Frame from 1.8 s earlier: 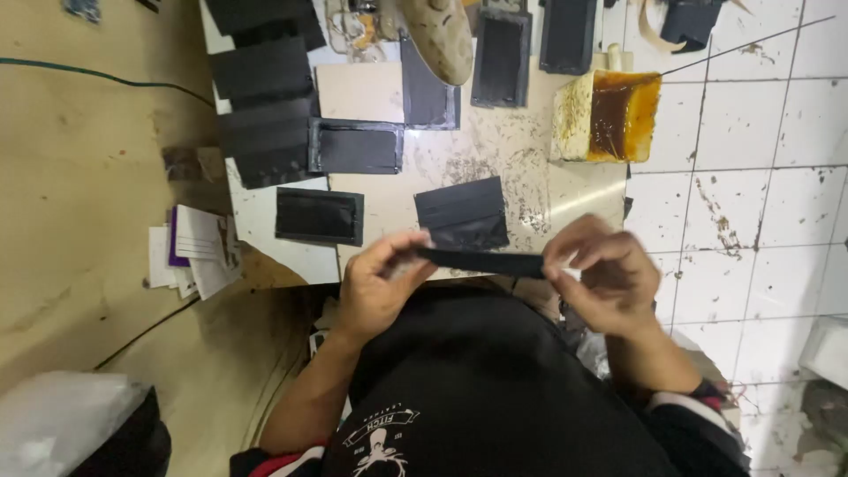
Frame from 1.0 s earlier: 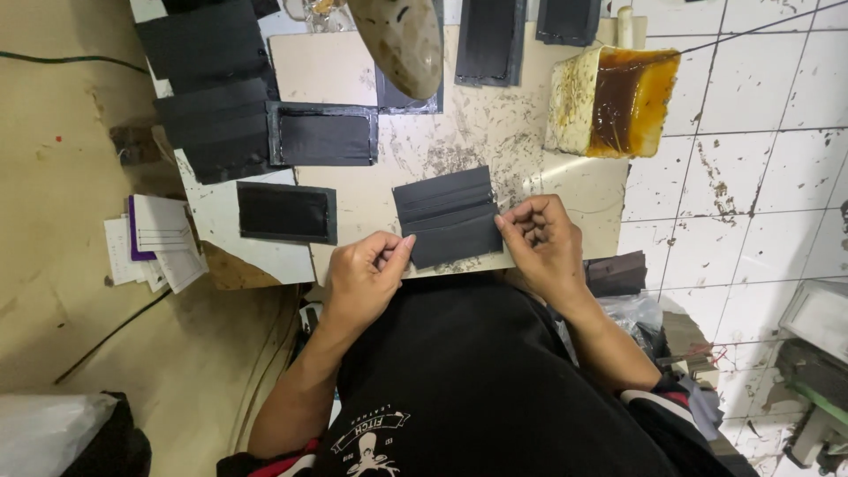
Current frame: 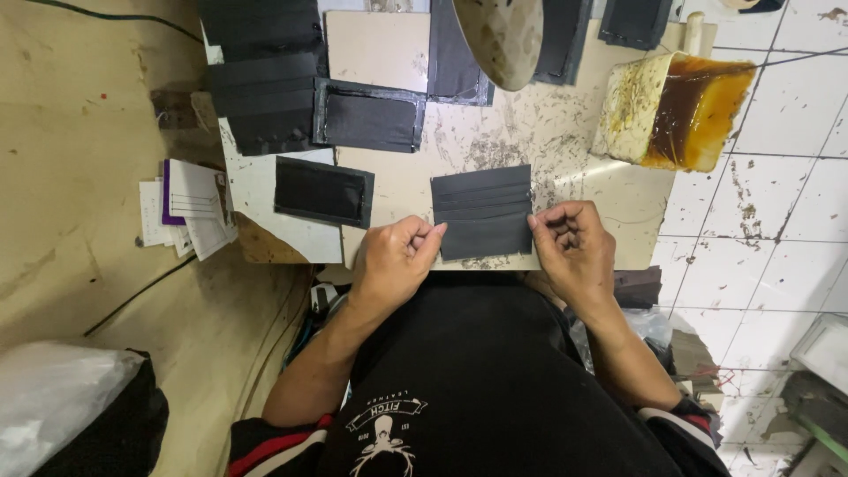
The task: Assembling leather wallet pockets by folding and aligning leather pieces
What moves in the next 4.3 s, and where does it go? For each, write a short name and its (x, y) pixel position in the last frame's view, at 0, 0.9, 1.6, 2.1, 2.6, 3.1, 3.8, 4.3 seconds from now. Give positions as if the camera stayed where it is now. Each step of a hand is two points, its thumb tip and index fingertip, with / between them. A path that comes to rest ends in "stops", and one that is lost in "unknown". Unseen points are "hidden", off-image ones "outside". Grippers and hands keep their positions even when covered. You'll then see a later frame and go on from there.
right hand: (535, 217)/(552, 220) (538, 218)/(552, 219) (536, 218)/(551, 218) (535, 217)/(552, 219) (537, 218)/(551, 219) (535, 216)/(547, 216) (532, 214)/(545, 215) (526, 225)/(527, 224)

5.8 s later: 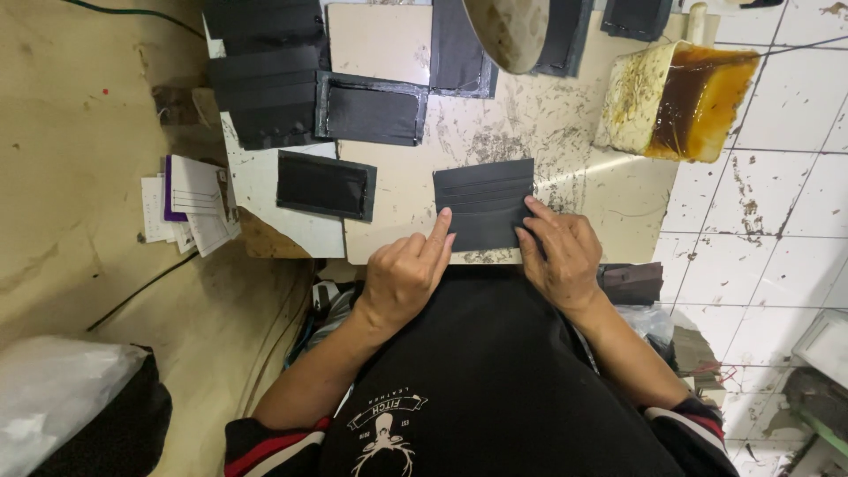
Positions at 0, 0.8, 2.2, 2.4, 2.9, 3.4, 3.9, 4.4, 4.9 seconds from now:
left hand: (450, 238)/(450, 213) (455, 240)/(461, 210) (453, 241)/(453, 211) (450, 241)/(453, 212) (454, 269)/(465, 242) (455, 258)/(449, 229) (463, 246)/(455, 213) stops
right hand: (519, 225)/(524, 220) (529, 230)/(533, 226) (528, 237)/(532, 223) (522, 235)/(529, 224) (513, 268)/(528, 217) (531, 251)/(536, 224) (522, 243)/(531, 224) (528, 239)/(533, 223) (521, 239)/(528, 223)

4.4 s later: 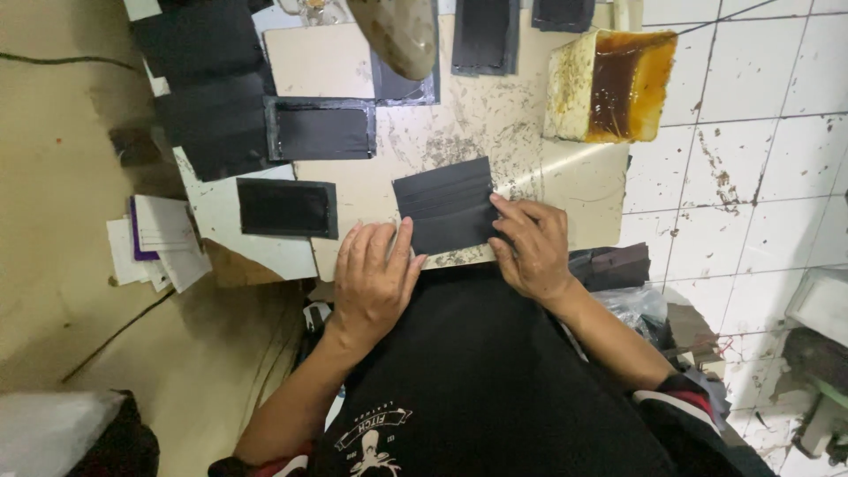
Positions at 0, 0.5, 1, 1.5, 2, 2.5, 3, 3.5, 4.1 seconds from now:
black leather card-slot panel: (445, 199) (445, 199) (445, 199) (458, 209) (461, 225) (458, 228) (458, 239) (458, 239) (513, 264)
left hand: (424, 254)/(408, 222) (422, 251)/(409, 219) (423, 243)/(410, 215) (445, 196)/(434, 193) (470, 292)/(469, 268) (434, 251)/(418, 207) (398, 245)/(376, 201) (413, 238)/(389, 190) (497, 265)/(511, 237)
right hand: (487, 238)/(491, 222) (481, 239)/(486, 222) (492, 226)/(496, 215) (533, 212)/(535, 204) (527, 218)/(529, 207) (481, 221)/(485, 197) (389, 158)/(392, 96) (508, 244)/(468, 162) (549, 276)/(551, 229)

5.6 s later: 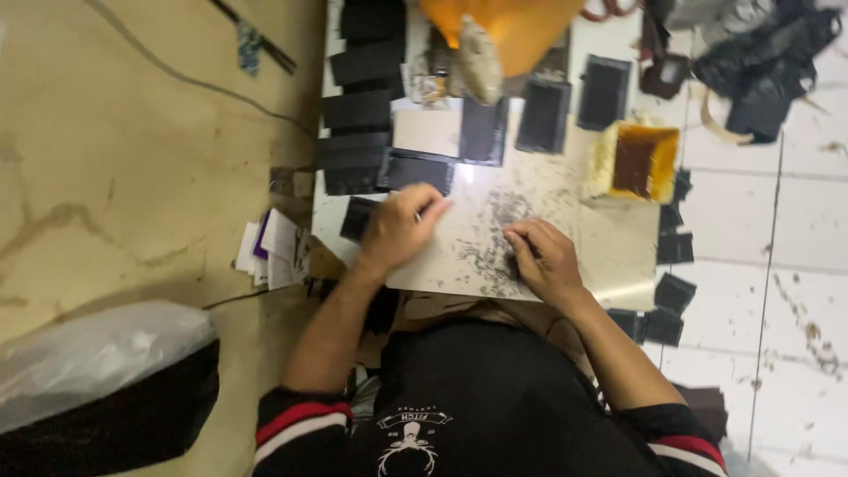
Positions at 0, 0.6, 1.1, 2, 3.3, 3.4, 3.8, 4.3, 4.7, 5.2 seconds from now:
black leather card-slot panel: (351, 164) (340, 147) (472, 254) (491, 224) stops
black leather pocket piece: (482, 130) (482, 130) (479, 128) (496, 264) (491, 258) stops
left hand: (448, 201)/(443, 205) (326, 142)/(315, 139) (466, 229)/(473, 228) (459, 255)/(456, 260) (455, 242)/(450, 251) stops
right hand: (508, 232)/(505, 232) (481, 194)/(485, 181) (481, 146)/(478, 145) (535, 257)/(558, 258) (531, 247)/(551, 248) (532, 248)/(550, 248) (531, 247)/(549, 246) (532, 247)/(548, 247) (531, 242)/(541, 235) (531, 244)/(539, 233)

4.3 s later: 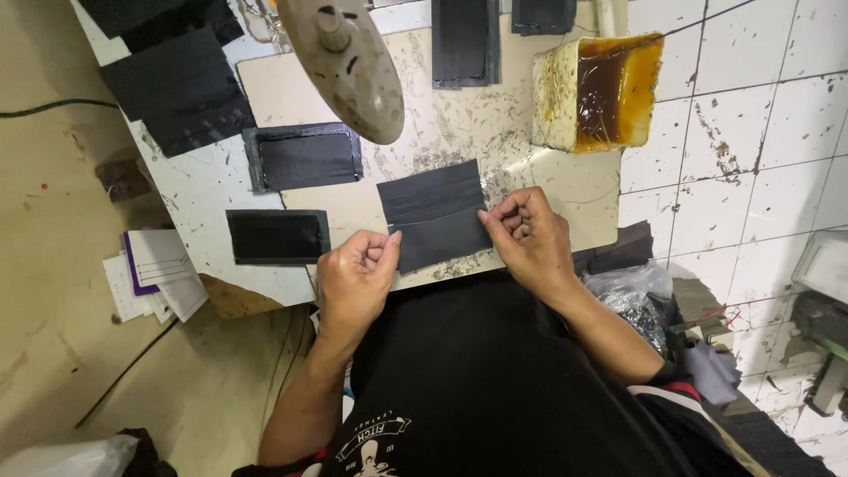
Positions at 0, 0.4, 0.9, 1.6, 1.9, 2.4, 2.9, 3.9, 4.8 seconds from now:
left hand: (393, 237)/(390, 251) (391, 238)/(389, 251) (395, 239)/(391, 251) (395, 239)/(390, 253) (395, 237)/(390, 251) (396, 236)/(390, 252) (401, 249)/(394, 244) (410, 249)/(397, 221) (418, 246)/(406, 215)
right hand: (487, 215)/(506, 212) (486, 212)/(496, 201) (486, 214)/(492, 198) (484, 214)/(494, 203) (484, 213)/(494, 202) (482, 223)/(482, 225) (480, 229)/(479, 225) (474, 229)/(472, 227) (477, 237)/(481, 221)

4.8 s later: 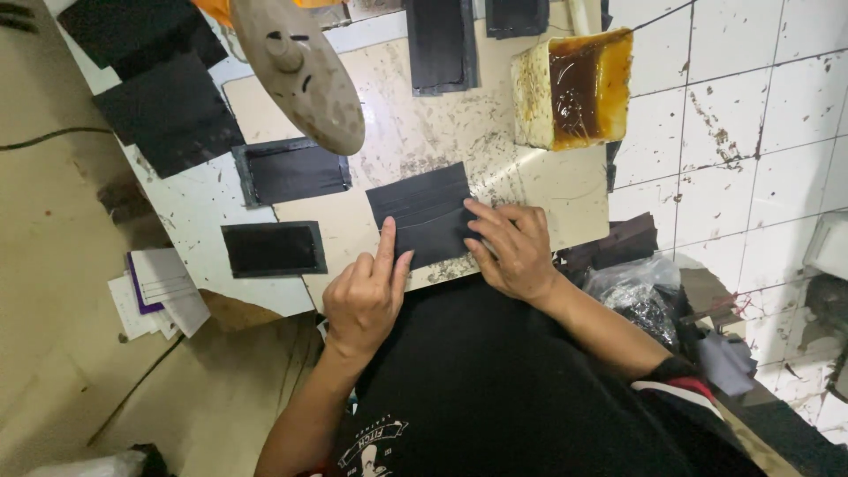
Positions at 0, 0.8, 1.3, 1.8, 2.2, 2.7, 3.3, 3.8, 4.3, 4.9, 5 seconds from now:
left hand: (408, 252)/(394, 221) (392, 257)/(382, 241) (404, 249)/(390, 227) (379, 256)/(376, 266) (380, 256)/(376, 275) (402, 250)/(391, 227) (409, 249)/(398, 222) (392, 250)/(378, 232) (386, 250)/(377, 237) (365, 291)/(358, 289) (356, 299)/(347, 289)
right hand: (465, 239)/(469, 223) (473, 235)/(475, 223) (468, 233)/(473, 224) (499, 218)/(500, 214) (495, 221)/(500, 218) (481, 226)/(482, 200) (470, 232)/(470, 204) (474, 227)/(480, 192) (465, 201)/(464, 163) (328, 225)/(319, 161) (334, 250)/(318, 190)

